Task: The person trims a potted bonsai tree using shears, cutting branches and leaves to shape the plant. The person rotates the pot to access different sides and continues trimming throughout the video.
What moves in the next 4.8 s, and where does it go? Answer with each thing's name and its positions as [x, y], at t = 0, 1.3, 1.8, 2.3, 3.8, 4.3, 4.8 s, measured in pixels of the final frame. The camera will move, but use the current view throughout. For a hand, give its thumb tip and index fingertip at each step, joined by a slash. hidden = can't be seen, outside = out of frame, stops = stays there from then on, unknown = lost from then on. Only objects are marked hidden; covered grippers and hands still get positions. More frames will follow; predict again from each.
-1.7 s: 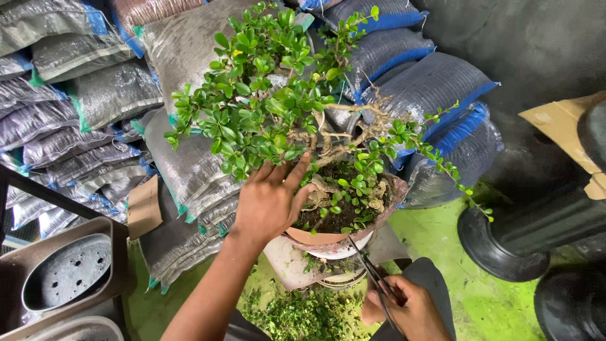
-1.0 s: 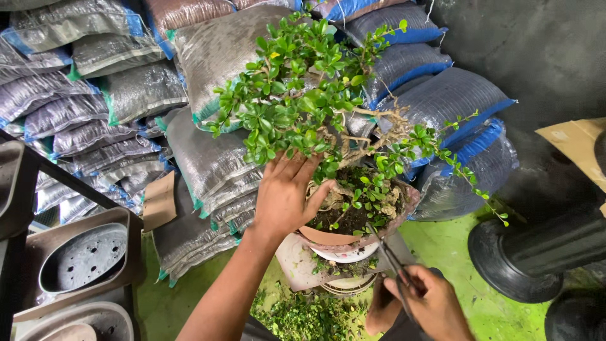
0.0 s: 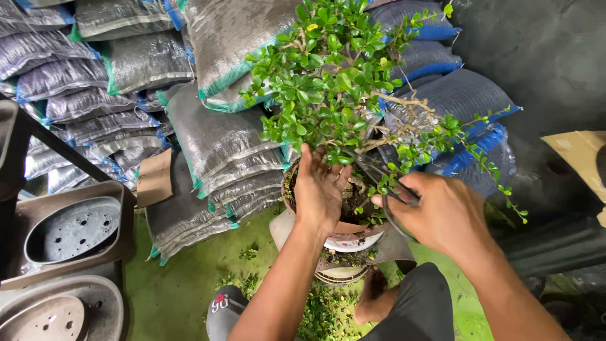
black bonsai shears: [382, 177] [389, 168] [391, 181] [381, 181] [377, 178] [366, 174] [390, 175]
left hand: [301, 149]/[323, 143] [325, 164]/[328, 164] [322, 162]/[327, 154] [324, 164]/[328, 157] [305, 131]/[305, 144] [312, 134]/[312, 148] [302, 152]/[311, 148]
right hand: [376, 200]/[416, 207] [394, 191]/[411, 197] [382, 209]/[420, 195] [375, 196]/[401, 186] [365, 201]/[402, 201] [368, 189]/[393, 177] [383, 195]/[407, 203]

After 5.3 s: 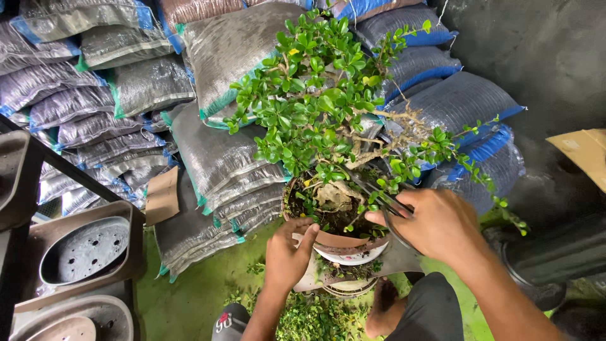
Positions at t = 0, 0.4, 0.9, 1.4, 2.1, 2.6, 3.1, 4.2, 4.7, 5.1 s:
black bonsai shears: [377, 195] [385, 190] [378, 182] [388, 195] [384, 206] [370, 217] [388, 240] [387, 243] [390, 219] [396, 239]
left hand: [317, 228]/[312, 222] [305, 231]/[306, 230] [310, 168]/[320, 168] [292, 175]/[313, 171] [321, 173]/[317, 173] [316, 192]/[317, 186] [332, 167]/[325, 172] [327, 169]/[315, 172] [311, 167]/[319, 168] [323, 171]/[323, 167]
right hand: [367, 217]/[396, 204] [377, 217]/[415, 228] [384, 201]/[400, 194] [385, 210]/[411, 223] [374, 238]/[411, 236] [366, 243]/[405, 250] [378, 261]/[398, 268] [379, 266]/[395, 270] [384, 247]/[400, 248] [385, 260]/[402, 266]

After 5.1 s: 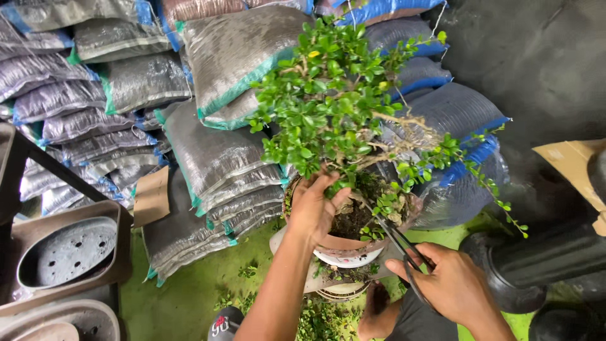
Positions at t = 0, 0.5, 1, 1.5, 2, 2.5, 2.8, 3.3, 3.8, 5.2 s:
black bonsai shears: [401, 242] [393, 221] [369, 196] [368, 187] [369, 184] [399, 206] [405, 251] [403, 292] [399, 293] [363, 251]
left hand: [329, 175]/[328, 171] [335, 182]/[320, 172] [339, 186]/[319, 176] [337, 182]/[319, 169] [340, 183]/[321, 173] [328, 178]/[326, 164] [306, 165]/[331, 158] [343, 187]/[341, 184] [350, 181]/[346, 180] [279, 125]/[277, 136]
right hand: [391, 264]/[406, 269] [384, 248]/[425, 255] [362, 216]/[399, 221] [381, 206]/[405, 216] [369, 198]/[397, 196] [394, 229]/[431, 245] [393, 265]/[436, 281] [396, 304]/[424, 321] [390, 305]/[423, 321] [351, 260]/[350, 274]

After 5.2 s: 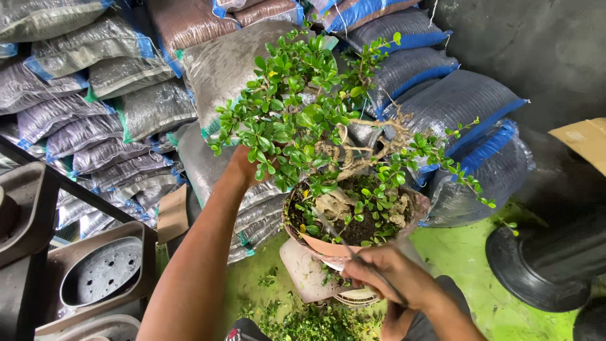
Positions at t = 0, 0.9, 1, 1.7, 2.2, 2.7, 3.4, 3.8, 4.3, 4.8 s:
black bonsai shears: [358, 258] [358, 193] [360, 199] [390, 205] [324, 185] [316, 174] [323, 176] [370, 257] [357, 179] [359, 174]
left hand: [265, 140]/[266, 150] [262, 139]/[263, 158] [252, 143]/[253, 164] [293, 182]/[286, 182] [296, 189]/[285, 172] [300, 188]/[286, 170] [296, 185]/[285, 171] [284, 174]/[276, 156] [270, 281]/[257, 269] [278, 330]/[267, 323]
right hand: [345, 268]/[346, 282] [357, 213]/[379, 219] [363, 221]/[380, 222] [392, 243]/[455, 239] [318, 206]/[352, 205] [310, 181]/[343, 180] [313, 191]/[348, 186] [369, 280]/[372, 279] [349, 195]/[386, 186] [340, 178]/[368, 190]

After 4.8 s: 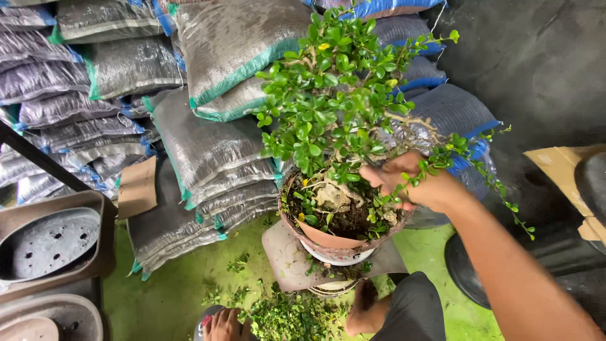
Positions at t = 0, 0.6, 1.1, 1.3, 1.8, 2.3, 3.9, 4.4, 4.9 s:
black bonsai shears: [381, 170] [377, 171] [366, 165] [368, 162] [380, 173] [382, 177] [387, 253] [380, 252] [380, 253]
left hand: [251, 318]/[240, 310] [255, 321]/[243, 312] [256, 318]/[244, 309] [257, 317]/[243, 309] [257, 319]/[243, 312] [256, 317]/[242, 312] [331, 142]/[317, 155] [346, 168]/[303, 159] [314, 155]/[286, 157]
right hand: [361, 172]/[387, 187] [369, 156]/[361, 186] [353, 147]/[364, 179] [352, 157]/[365, 174] [356, 156]/[360, 191] [359, 173]/[366, 192] [377, 273]/[402, 290] [368, 266]/[387, 282] [371, 270]/[391, 287]

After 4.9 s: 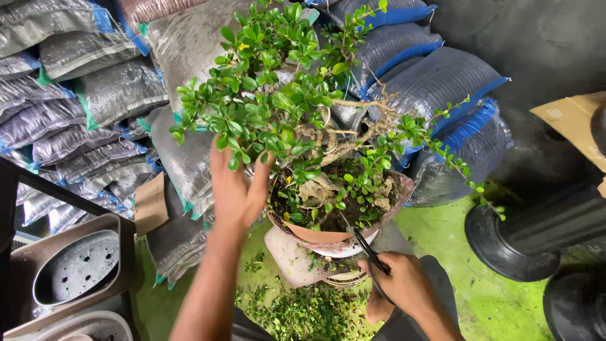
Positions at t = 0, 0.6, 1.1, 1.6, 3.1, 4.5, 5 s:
black bonsai shears: [365, 246] [363, 241] [350, 234] [336, 222] [323, 220] stops
left hand: [263, 161]/[250, 164] [285, 199]/[284, 198] [293, 196]/[291, 197] [299, 197]/[288, 208] [303, 134]/[284, 91] [256, 139]/[252, 108] [253, 157]/[265, 108]
right hand: [361, 264]/[384, 278] [360, 254]/[369, 254] [355, 247]/[361, 238] [356, 227]/[354, 221] [314, 128]/[337, 97] [308, 91]/[315, 103] [307, 152]/[314, 120]

